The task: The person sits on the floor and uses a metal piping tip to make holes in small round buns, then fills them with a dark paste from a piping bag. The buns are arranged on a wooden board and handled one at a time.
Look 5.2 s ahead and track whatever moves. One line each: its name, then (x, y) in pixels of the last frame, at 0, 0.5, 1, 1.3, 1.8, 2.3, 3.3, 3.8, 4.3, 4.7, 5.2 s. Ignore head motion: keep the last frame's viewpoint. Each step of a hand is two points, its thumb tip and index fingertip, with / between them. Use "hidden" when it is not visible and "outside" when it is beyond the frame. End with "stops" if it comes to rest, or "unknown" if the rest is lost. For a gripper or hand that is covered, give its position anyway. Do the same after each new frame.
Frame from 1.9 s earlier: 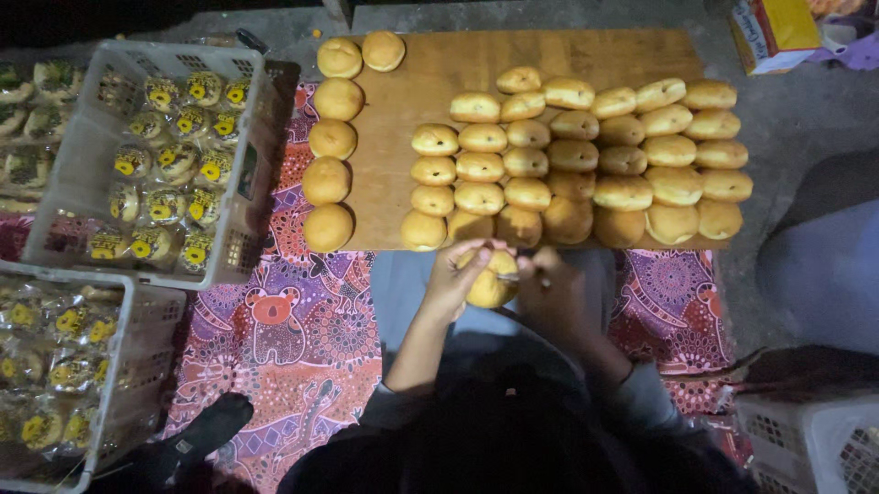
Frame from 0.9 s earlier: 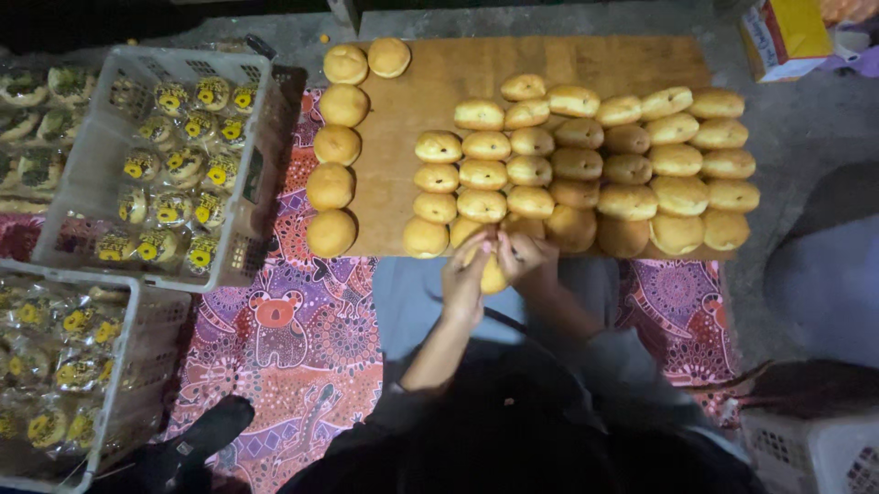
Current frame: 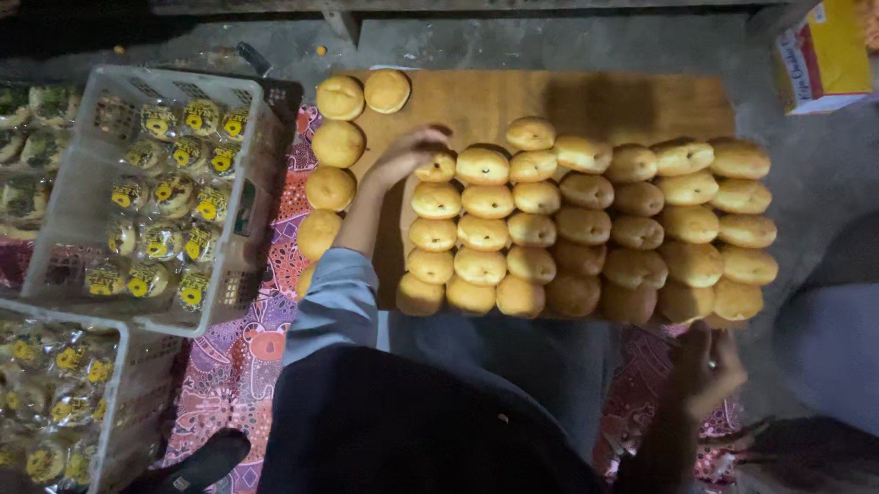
round golden bun: (387, 91) (414, 112) (469, 300) (477, 351) (503, 365) (490, 360) (429, 140) (420, 156) stops
round golden bun: (306, 281) (306, 281) (306, 281) (306, 281) (306, 281) (306, 281) (306, 281) (332, 296) (418, 371) (449, 405) (453, 409)
metal piping tip: hidden hidden (528, 329) (515, 379) (549, 363) (521, 349) (702, 396) (586, 368) (475, 377) hidden hidden
left hand: (429, 160)/(444, 144) (424, 125)/(396, 107) (444, 284)/(460, 266) (487, 348)/(487, 320) (494, 338)/(500, 328) (477, 331)/(480, 317) (412, 149)/(419, 114) (344, 306)/(310, 298) (390, 349)/(397, 325) (462, 383)/(463, 358) (450, 367)/(460, 351)
right hand: (704, 326)/(688, 336) (662, 318)/(649, 344) (541, 337)/(544, 328) (531, 375)/(541, 382) (532, 346)/(534, 357) (500, 334)/(509, 346) (722, 381)/(703, 397) (596, 349)/(598, 350) (482, 383)/(487, 374) (476, 383)/(485, 384) (474, 384)/(484, 386)

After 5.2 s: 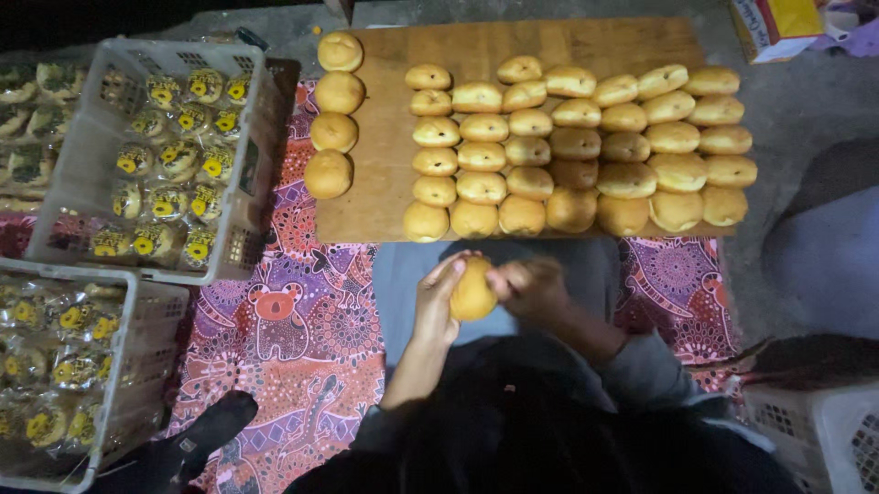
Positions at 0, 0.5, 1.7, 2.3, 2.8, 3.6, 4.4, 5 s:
round golden bun: (471, 290) (480, 283) (388, 210) stops
round golden bun: (328, 174) (328, 174) (328, 174) (353, 167) (441, 233) (492, 262) (452, 240) (398, 182)
metal piping tip: hidden hidden (570, 262) (557, 264) (497, 242) (525, 253) (489, 233) (615, 258)
left hand: (465, 263)/(473, 253) (475, 258)/(479, 249) (388, 222)/(395, 197) (357, 173)/(332, 161) (417, 211)/(433, 193) (476, 236)/(483, 230) (458, 267)/(456, 216) (373, 181)/(391, 157)
right hand: (489, 270)/(498, 274) (486, 249)/(498, 261) (602, 238)/(594, 249) (580, 241)/(577, 248) (500, 246)/(508, 240) (510, 230)/(523, 248) (499, 212)/(501, 217) (652, 233)/(637, 258)

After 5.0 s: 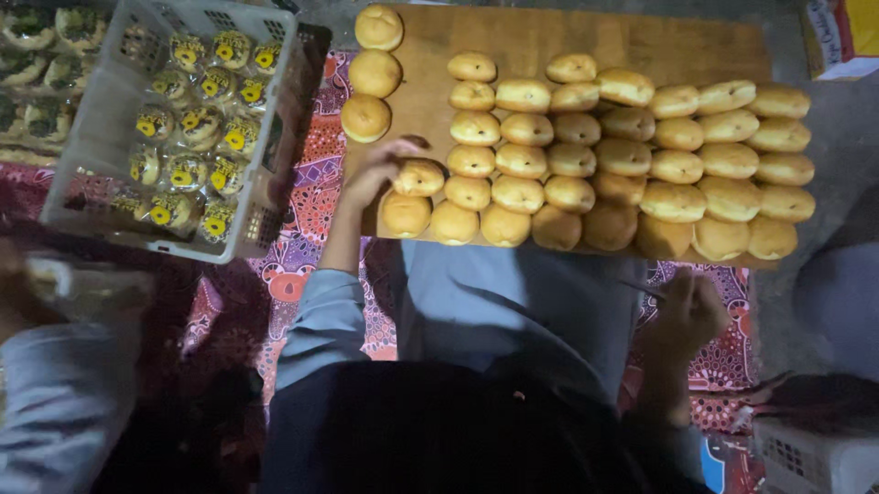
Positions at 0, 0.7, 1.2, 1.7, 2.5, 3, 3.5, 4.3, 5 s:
round golden bun: (365, 118) (478, 216) (492, 276) (520, 304) (506, 281) (448, 208) (424, 145) stops
round golden bun: (375, 74) (375, 74) (375, 74) (375, 74) (375, 74) (375, 74) (375, 74) (463, 123) (510, 274)
metal piping tip: (646, 290) (569, 268) (556, 296) (554, 316) (542, 268) (509, 233) (664, 282) (607, 196) hidden
left hand: (392, 178)/(413, 154) (459, 208)/(463, 181) (443, 252)/(478, 233) (505, 266)/(524, 262) (489, 247)/(502, 241) (457, 234)/(448, 183) (411, 158)/(424, 128) (433, 116)/(435, 110) (523, 258)/(522, 229)
right hand: (690, 270)/(669, 293) (608, 258)/(600, 267) (569, 298)/(581, 295) (539, 296)/(552, 307) (517, 255)/(520, 263) (535, 216)/(532, 222) (684, 273)/(676, 277) (648, 210)/(643, 211) (540, 251)/(554, 264)

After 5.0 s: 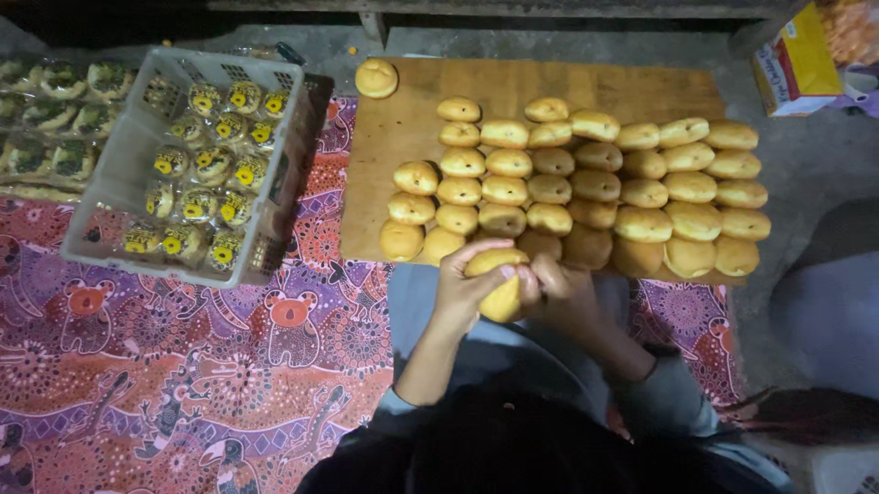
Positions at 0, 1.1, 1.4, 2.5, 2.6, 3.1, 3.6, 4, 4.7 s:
round golden bun: (499, 283) (506, 260) (489, 227) (421, 146) stops
round golden bun: (376, 78) (376, 78) (376, 78) (411, 66) (442, 95) (499, 230) (523, 294) (516, 282) (476, 167)
metal piping tip: hidden hidden (526, 226) (583, 250) (588, 252) (546, 257) (568, 280) (560, 275) (553, 201)
left hand: (510, 270)/(508, 244) (509, 248)/(499, 228) (491, 248)/(489, 197) (424, 79)/(396, 63) (435, 105)/(415, 86) (494, 223)/(492, 199) (533, 277)/(537, 254) (512, 258)/(516, 245) (482, 194)/(479, 145)
right hand: (526, 262)/(539, 275) (522, 226)/(532, 246) (555, 216)/(557, 225) (620, 248)/(616, 266) (592, 242)/(592, 243) (556, 255)/(565, 256) (541, 270)/(556, 285) (535, 265)/(540, 281) (579, 181)/(584, 184)

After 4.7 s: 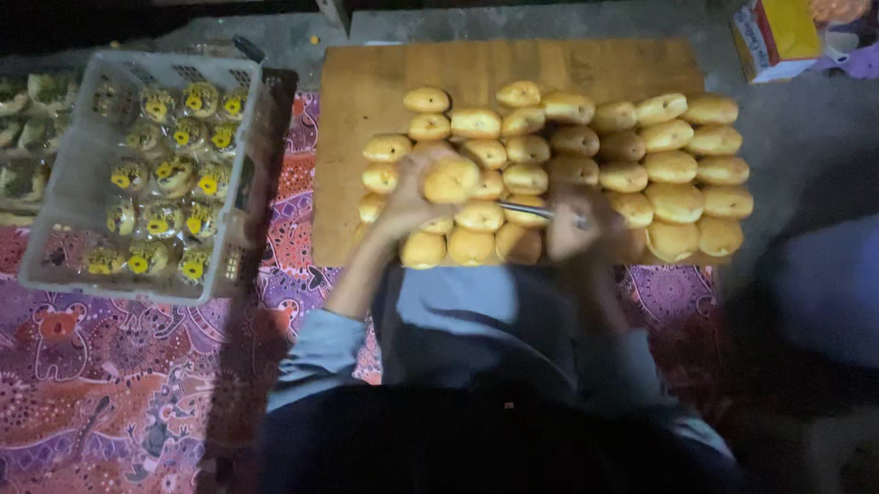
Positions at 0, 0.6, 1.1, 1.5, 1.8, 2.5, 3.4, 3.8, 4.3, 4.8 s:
round golden bun: (450, 181) (393, 120) (401, 120) stops
metal piping tip: (533, 211) (565, 323) (586, 233) (450, 327) (325, 243) (364, 233) stops
translucent plastic bucket: (827, 288) (827, 288) (827, 288) (827, 288) (827, 288) (827, 288) (827, 288) (827, 288) (827, 288) outside
left hand: (459, 208)/(452, 157) (384, 133)/(399, 105) (415, 267)/(409, 260) (455, 310)/(460, 305) (345, 258)/(324, 238) (347, 258)/(326, 234) (492, 324)/(481, 288) stops
right hand: (558, 189)/(564, 192) (584, 311)/(586, 314) (598, 258)/(602, 249) (500, 349)/(500, 324) (557, 360)/(574, 325) (865, 382)/outside (852, 437)/outside outside outside outside

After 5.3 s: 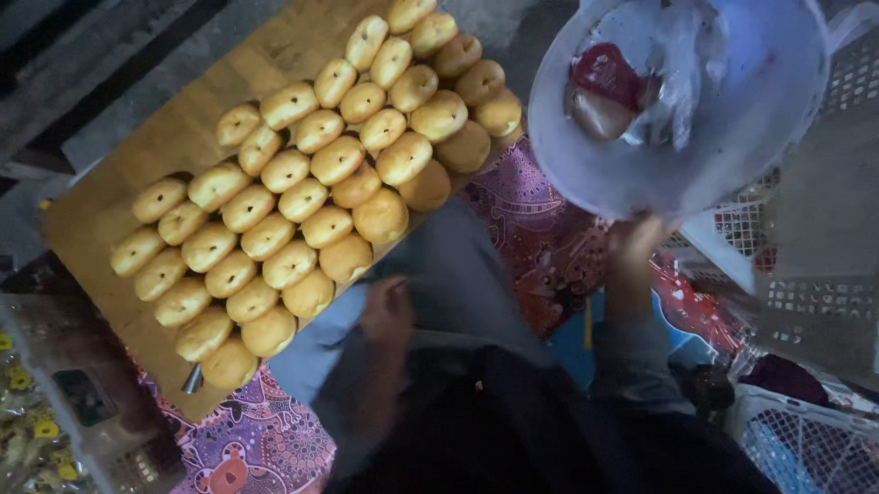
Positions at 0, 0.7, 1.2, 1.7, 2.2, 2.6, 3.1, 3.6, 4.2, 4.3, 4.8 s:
translucent plastic bucket: (676, 96) (630, 108) (634, 114) (631, 126) (632, 119) (614, 131) (611, 65) (626, 82) stops
piping bag of dark paste: hidden hidden (647, 95) (629, 91) (635, 111) (587, 263) (651, 336) (589, 316) stops
small crumpled piping bag of dark paste: (706, 388) (706, 388) (706, 388) (706, 388) (706, 388) (706, 388) (706, 388) (720, 398) (605, 311) (525, 270) (415, 287)
left hand: (401, 285)/(398, 279) (540, 207)/(537, 190) (540, 212)/(538, 195) (539, 218)/(543, 210) (536, 221)/(543, 216) (532, 217)/(545, 216) (585, 103)/(600, 113) (562, 183)/(570, 176) (512, 224)/(511, 218) (483, 264)/(484, 244) (423, 297)/(403, 283)
right hand: (655, 198)/(671, 189) (615, 114)/(650, 103) (648, 86)/(676, 89) (622, 112)/(656, 93) (672, 133)/(647, 115) (572, 287)/(541, 279) (627, 337)/(620, 330) (692, 399)/(725, 376) (638, 293)/(619, 278) (549, 258)/(522, 248) (413, 302)/(406, 254)

